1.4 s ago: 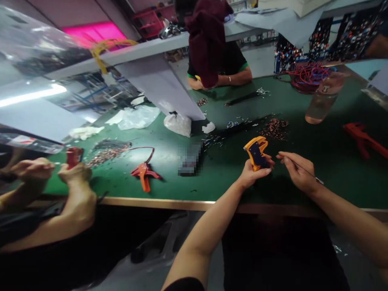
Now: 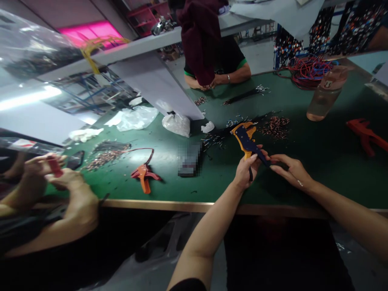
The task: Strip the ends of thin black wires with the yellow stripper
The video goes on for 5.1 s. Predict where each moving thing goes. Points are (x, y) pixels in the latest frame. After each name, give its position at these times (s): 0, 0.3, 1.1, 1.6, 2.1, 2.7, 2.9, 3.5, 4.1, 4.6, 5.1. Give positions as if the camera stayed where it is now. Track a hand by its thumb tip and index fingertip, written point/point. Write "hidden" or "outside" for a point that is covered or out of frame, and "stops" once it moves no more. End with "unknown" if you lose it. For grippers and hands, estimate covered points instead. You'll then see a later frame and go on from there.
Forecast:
yellow and blue wire stripper: (248, 143) (256, 147) (260, 149) (261, 149) (255, 146) (259, 148) (263, 150) (266, 153) (268, 157) (268, 153) (258, 149)
thin black wire: (284, 168) (310, 159) (308, 164) (308, 161) (308, 159) (317, 151) (316, 151) (313, 145) (303, 145) (301, 144) (318, 140)
left hand: (258, 157)/(262, 147) (268, 167)/(266, 154) (271, 168)/(269, 160) (272, 167)/(266, 163) (269, 160)/(260, 164) (270, 168)/(269, 157) (272, 170)/(271, 159) (273, 174)/(274, 163) (276, 176)/(273, 173) (277, 172)/(275, 168) (269, 169)/(270, 163)
right hand: (271, 165)/(268, 159) (297, 150)/(286, 149) (289, 158)/(278, 158) (290, 156)/(279, 156) (291, 153)/(280, 155) (307, 144)/(295, 144) (306, 144)/(294, 145) (308, 139)/(298, 144) (305, 138)/(299, 146) (304, 138)/(297, 146) (322, 127)/(314, 141)

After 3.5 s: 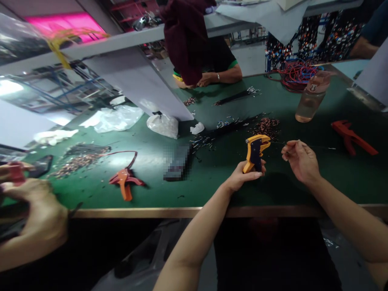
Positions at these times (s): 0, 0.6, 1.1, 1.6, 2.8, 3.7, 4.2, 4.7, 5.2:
yellow and blue wire stripper: (255, 154) (257, 158) (258, 154) (247, 151) (249, 150) (249, 150) (244, 147) (255, 156) (256, 158)
thin black wire: (300, 145) (291, 146) (289, 145) (305, 140) (295, 168) (292, 166) (295, 144) (291, 143) (289, 144)
left hand: (262, 175)/(264, 164) (265, 177)/(263, 174) (266, 173)/(265, 169) (258, 170)/(260, 164) (260, 169)/(261, 161) (261, 163)/(253, 169) (252, 167)/(257, 158) (257, 178)/(265, 167) (258, 178)/(266, 170)
right hand: (295, 140)/(286, 145) (292, 139)/(287, 147) (291, 138)/(286, 146) (308, 128)/(302, 142) (279, 163)/(270, 163) (278, 161)/(270, 162) (298, 138)/(288, 147) (295, 136)/(288, 146) (292, 138)/(285, 147)

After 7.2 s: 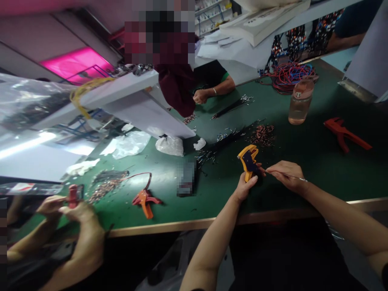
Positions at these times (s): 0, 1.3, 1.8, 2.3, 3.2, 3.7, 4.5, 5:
yellow and blue wire stripper: (249, 162) (245, 162) (251, 165) (254, 167) (255, 168) (253, 166) (247, 163) (247, 164)
thin black wire: (281, 173) (282, 170) (288, 152) (288, 151) (288, 151) (287, 152) (286, 165) (283, 169)
left hand: (256, 178)/(262, 167) (255, 172)/(252, 178) (254, 183)/(264, 173) (256, 184)/(265, 175) (259, 183)/(264, 180) (260, 178)/(259, 181) (256, 179)/(258, 167) (254, 178)/(257, 169)
right hand: (271, 172)/(264, 173) (272, 171)/(266, 172) (290, 145)/(283, 154) (290, 144)/(284, 154) (289, 144)/(284, 154) (289, 145)/(283, 154) (276, 164)/(270, 167) (272, 169)/(266, 171)

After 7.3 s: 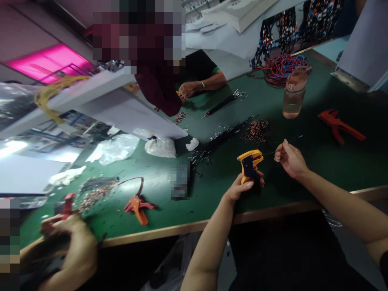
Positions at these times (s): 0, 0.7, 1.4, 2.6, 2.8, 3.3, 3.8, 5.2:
yellow and blue wire stripper: (249, 167) (248, 163) (241, 161) (242, 163) (242, 163) (243, 162) (224, 162) (249, 166)
thin black wire: (281, 148) (280, 147) (278, 154) (277, 162) (277, 161) (276, 162) (279, 152) (279, 149)
left hand: (252, 185)/(261, 175) (256, 177)/(253, 182) (249, 178)/(254, 163) (253, 176)/(255, 169) (254, 175)/(255, 171) (256, 172)/(252, 176) (238, 170)/(242, 164) (254, 181)/(259, 176)
right hand: (284, 139)/(278, 150) (283, 141)/(277, 151) (274, 151)/(269, 156) (267, 163)/(261, 167) (267, 163)/(261, 166) (268, 162)/(261, 165) (280, 146)/(273, 152) (281, 139)/(277, 148)

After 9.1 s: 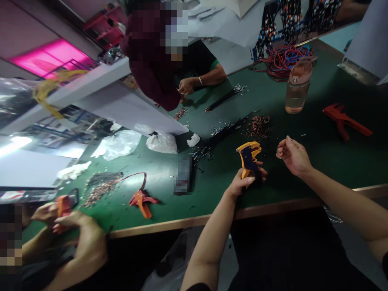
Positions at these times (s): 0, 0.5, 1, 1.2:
yellow and blue wire stripper: (249, 159) (252, 163) (252, 164) (255, 166)
left hand: (252, 180)/(262, 164) (255, 182)/(263, 173) (258, 179)/(261, 177) (261, 181)/(261, 181)

